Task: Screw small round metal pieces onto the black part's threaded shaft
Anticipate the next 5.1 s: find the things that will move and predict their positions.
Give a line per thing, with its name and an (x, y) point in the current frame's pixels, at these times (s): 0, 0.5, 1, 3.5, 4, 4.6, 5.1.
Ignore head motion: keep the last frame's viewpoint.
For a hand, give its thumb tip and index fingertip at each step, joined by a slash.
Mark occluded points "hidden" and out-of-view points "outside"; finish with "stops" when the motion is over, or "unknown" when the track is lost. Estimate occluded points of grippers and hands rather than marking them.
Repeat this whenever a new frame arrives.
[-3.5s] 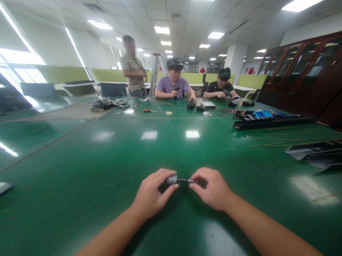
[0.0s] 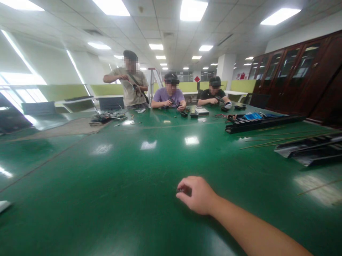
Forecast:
black part with silver collar and threaded shaft: hidden hidden hidden (124, 182) (169, 192) stops
right hand: (178, 195)/(178, 193) (175, 197)/(175, 194) (175, 200)/(172, 197) (178, 211)/(173, 198) (184, 196)/(179, 191) (182, 196)/(178, 187) (181, 197)/(177, 191)

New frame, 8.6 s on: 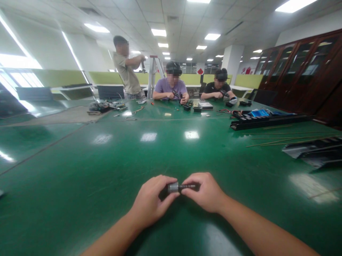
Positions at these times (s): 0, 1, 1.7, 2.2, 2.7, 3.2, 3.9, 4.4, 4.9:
black part with silver collar and threaded shaft: (173, 188) (172, 187) (171, 184) (170, 184) (170, 184) (168, 183) (167, 182) stops
small round metal pieces: (189, 186) (189, 185) (188, 183) (188, 182) (188, 182) (188, 181) (189, 180) stops
left hand: (176, 194)/(176, 184) (175, 193)/(175, 183) (174, 191)/(174, 181) (173, 190)/(174, 180) (173, 190)/(173, 180) (171, 189)/(172, 179) (170, 188)/(171, 178) stops
right hand: (183, 191)/(182, 190) (184, 189)/(182, 189) (184, 187)/(183, 186) (185, 186)/(184, 186) (185, 186)/(184, 185) (186, 184)/(185, 184) (186, 184)/(186, 183) stops

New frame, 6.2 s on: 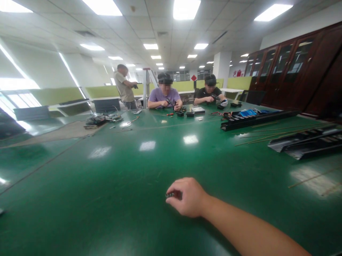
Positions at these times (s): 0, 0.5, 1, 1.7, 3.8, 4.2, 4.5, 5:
small round metal pieces: (170, 195) (169, 197) (166, 194) (135, 190) hidden hidden hidden hidden
black part with silver collar and threaded shaft: hidden hidden hidden hidden (104, 185) (159, 188) (161, 194) (161, 194)
small round metal pieces: hidden hidden hidden hidden hidden (170, 184) (175, 191) (176, 192)
right hand: (167, 202)/(166, 198) (165, 204)/(165, 200) (164, 200)/(163, 200) (162, 206)/(162, 202) (166, 204)/(166, 199) (174, 197)/(169, 183) (175, 200)/(169, 186) (174, 202)/(169, 191)

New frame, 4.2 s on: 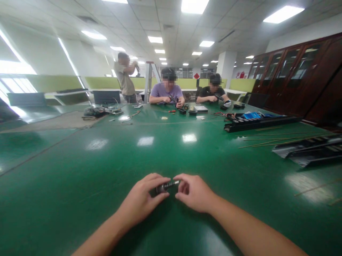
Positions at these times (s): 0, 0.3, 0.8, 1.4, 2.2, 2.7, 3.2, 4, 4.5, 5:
black part with silver collar and threaded shaft: (162, 188) (163, 194) stops
small round metal pieces: (174, 183) (178, 191) stops
left hand: (166, 192)/(171, 183) (166, 200)/(169, 185) (166, 201)/(168, 187) (167, 203)/(169, 188) (168, 200)/(170, 191) stops
right hand: (177, 197)/(172, 182) (178, 200)/(172, 186) (176, 203)/(171, 191) (176, 201)/(171, 192) (176, 200)/(173, 196) (176, 199)/(174, 196) (177, 200)/(175, 196) stops

